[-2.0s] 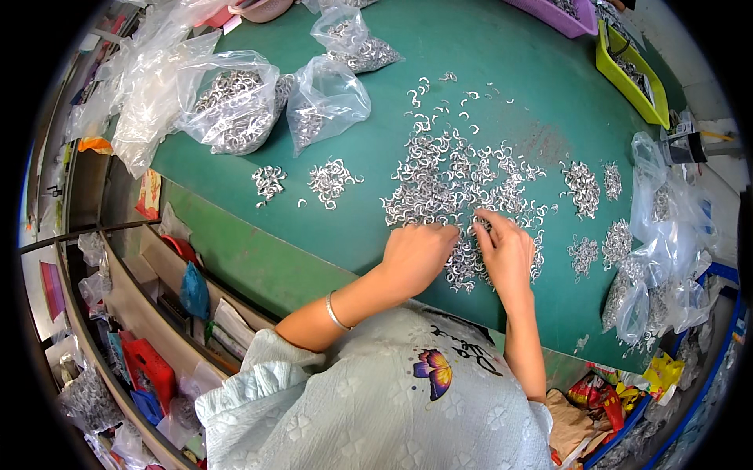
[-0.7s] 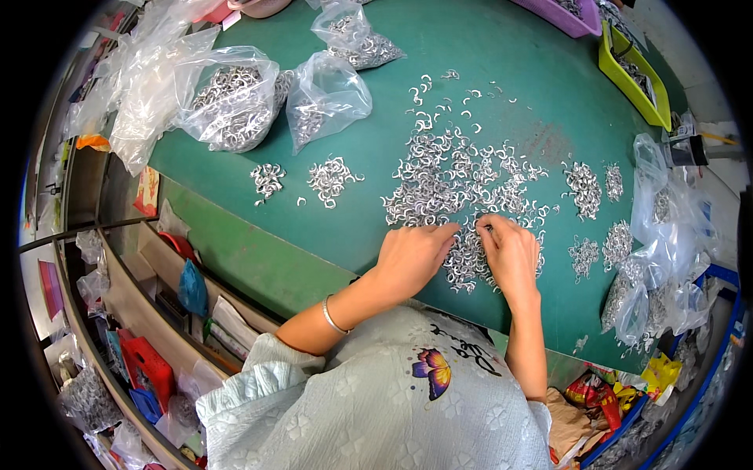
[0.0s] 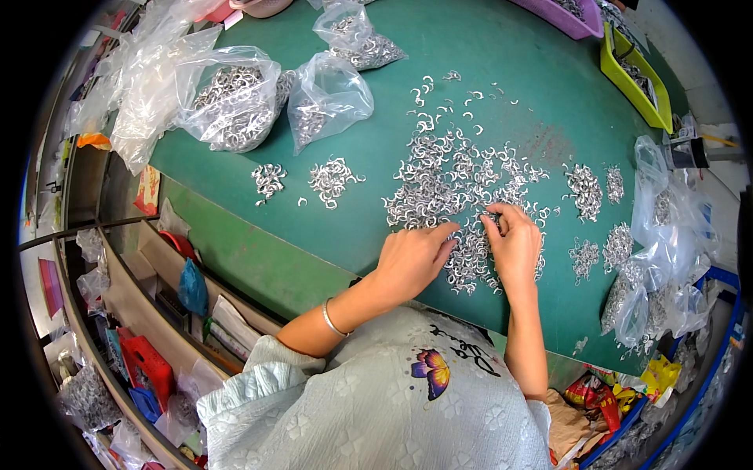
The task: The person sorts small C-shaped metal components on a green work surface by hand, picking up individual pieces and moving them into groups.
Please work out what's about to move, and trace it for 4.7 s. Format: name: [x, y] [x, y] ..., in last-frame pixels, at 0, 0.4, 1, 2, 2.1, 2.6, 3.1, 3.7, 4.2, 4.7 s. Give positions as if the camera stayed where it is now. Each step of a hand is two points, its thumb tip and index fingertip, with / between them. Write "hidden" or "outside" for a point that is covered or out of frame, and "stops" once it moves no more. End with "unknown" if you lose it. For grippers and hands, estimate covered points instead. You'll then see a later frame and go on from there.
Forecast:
handful of small metal C-shaped pieces: hidden [515, 228] hidden hidden hidden hidden hidden [481, 233] [478, 232] [461, 235]
left hand: [452, 244]/[453, 230] [442, 236]/[446, 218] [429, 234]/[431, 208] [429, 236]/[436, 219] [432, 242]/[440, 226] [435, 224]/[442, 212] [443, 217]/[444, 206] [464, 231]/[467, 221] [421, 228]/[421, 208] [455, 246]/[460, 227]
right hand: [487, 219]/[493, 212] [524, 212]/[512, 210] [473, 222]/[469, 211] [478, 236]/[478, 229] [474, 230]/[475, 222] [462, 224]/[467, 221] [491, 220]/[487, 218] [500, 213]/[475, 211] [481, 210]/[459, 210] [492, 210]/[448, 205]

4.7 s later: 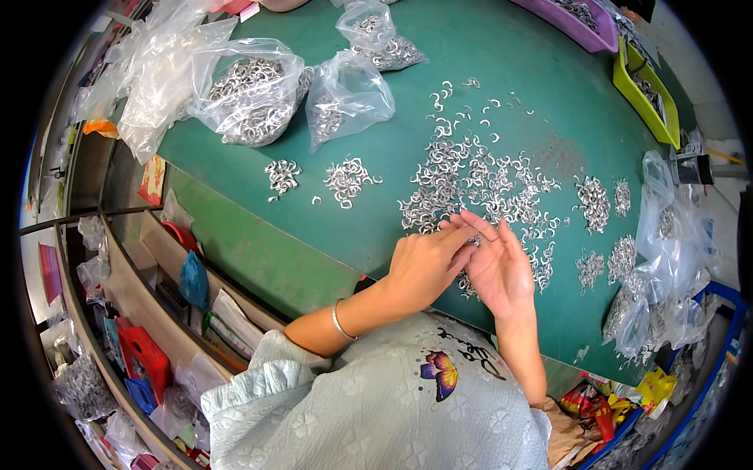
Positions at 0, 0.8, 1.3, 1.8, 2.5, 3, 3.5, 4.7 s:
handful of small metal C-shaped pieces: [474, 241] [473, 246] [482, 256] [490, 264] [552, 275] [583, 280] [547, 274] [543, 273]
left hand: [468, 252]/[473, 233] [476, 254]/[471, 242] [479, 263]/[475, 251] [487, 255]/[487, 252] [514, 263]/[519, 251] [517, 273]/[525, 260] [534, 282]/[550, 260] [528, 272]/[539, 256]
right hand: [505, 218]/[463, 211] [509, 228]/[467, 212] [511, 236]/[476, 222] [517, 246]/[490, 230] [541, 269]/[536, 266] [600, 272]/[594, 265] [574, 268]/[561, 248] [575, 272]/[553, 243]

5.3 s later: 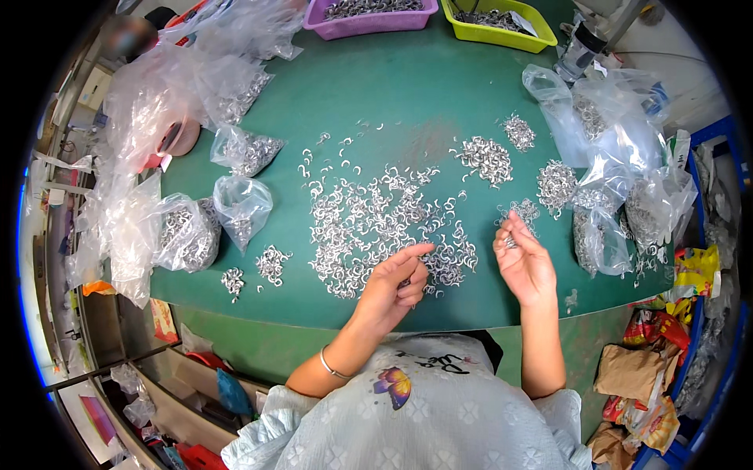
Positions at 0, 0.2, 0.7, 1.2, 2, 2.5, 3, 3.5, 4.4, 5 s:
handful of small metal C-shaped pieces: [512, 241] [532, 213] [574, 168] hidden hidden hidden hidden hidden hidden hidden
handful of thin metal C-shaped pieces: hidden hidden hidden [403, 261] [409, 298] hidden hidden hidden hidden hidden
left hand: [416, 261]/[430, 245] [413, 269]/[429, 247] [406, 255]/[424, 236] [401, 235]/[430, 222] [389, 261]/[430, 245] [458, 296]/[476, 266] [382, 290]/[390, 270] [409, 320]/[420, 302] [391, 299]/[400, 284] [389, 304]/[395, 290]
right hand: [517, 226]/[508, 213] [542, 198]/[530, 187] [579, 154]/[568, 148] [572, 178]/[567, 173] [471, 280]/[464, 252] [475, 265]/[454, 256] [574, 154]/[568, 162] [514, 219]/[517, 205] [449, 275]/[443, 259] [428, 276]/[424, 266]

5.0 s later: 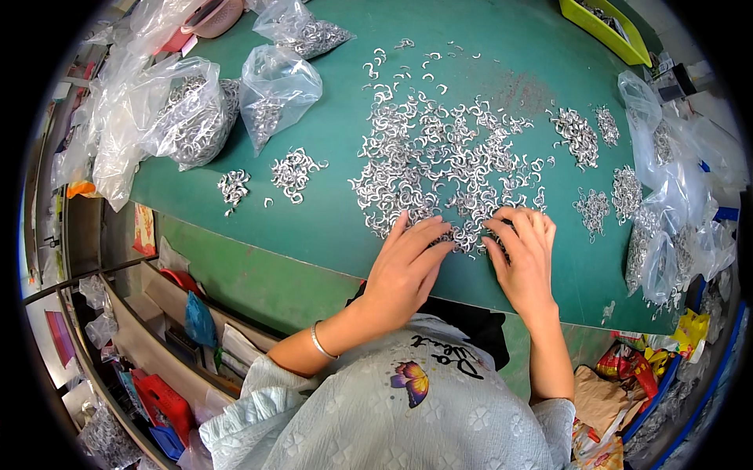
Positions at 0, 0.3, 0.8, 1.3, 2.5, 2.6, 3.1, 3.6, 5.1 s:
silver C-shaped metal piece: hidden hidden hidden [520, 225] [467, 231] [469, 236] [466, 235] [484, 232] [483, 265]
left hand: [435, 261]/[452, 246] [435, 243]/[445, 225] [445, 257]/[454, 239] [448, 217]/[456, 195] [460, 240]/[467, 220] [462, 244]/[470, 222] [456, 242]/[464, 215] [458, 243]/[464, 211] [468, 273]/[470, 248]
right hand: [489, 239]/[491, 227] [495, 237]/[498, 227] [498, 236]/[506, 225] [523, 230]/[525, 220] [468, 241]/[468, 229] [470, 241]/[468, 228] [476, 240]/[465, 230] [487, 232]/[475, 231] [480, 267]/[484, 254]

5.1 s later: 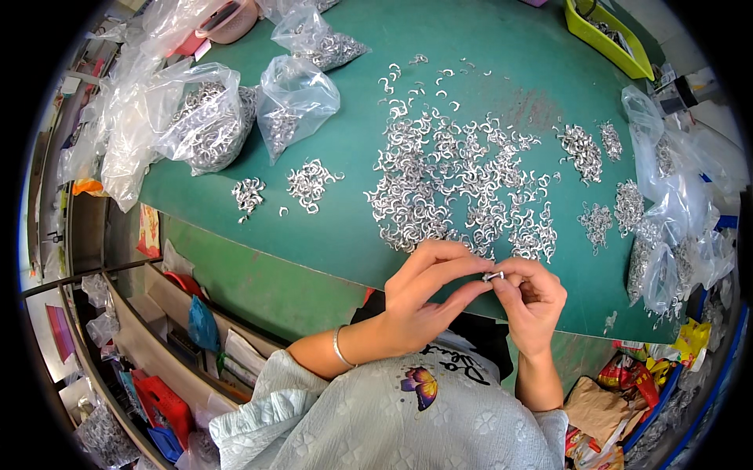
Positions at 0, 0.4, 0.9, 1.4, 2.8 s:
silver C-shaped metal piece: [493, 276] [497, 254] hidden hidden hidden
left hand: [478, 284]/[482, 260] [473, 276]/[476, 250] [425, 235]/[428, 218] [419, 236]/[418, 205] [407, 196]/[422, 159]
right hand: [489, 278]/[494, 265] [498, 256]/[497, 250] [543, 7]/[538, 5] [500, 170]/[472, 155] [474, 149]/[467, 151]

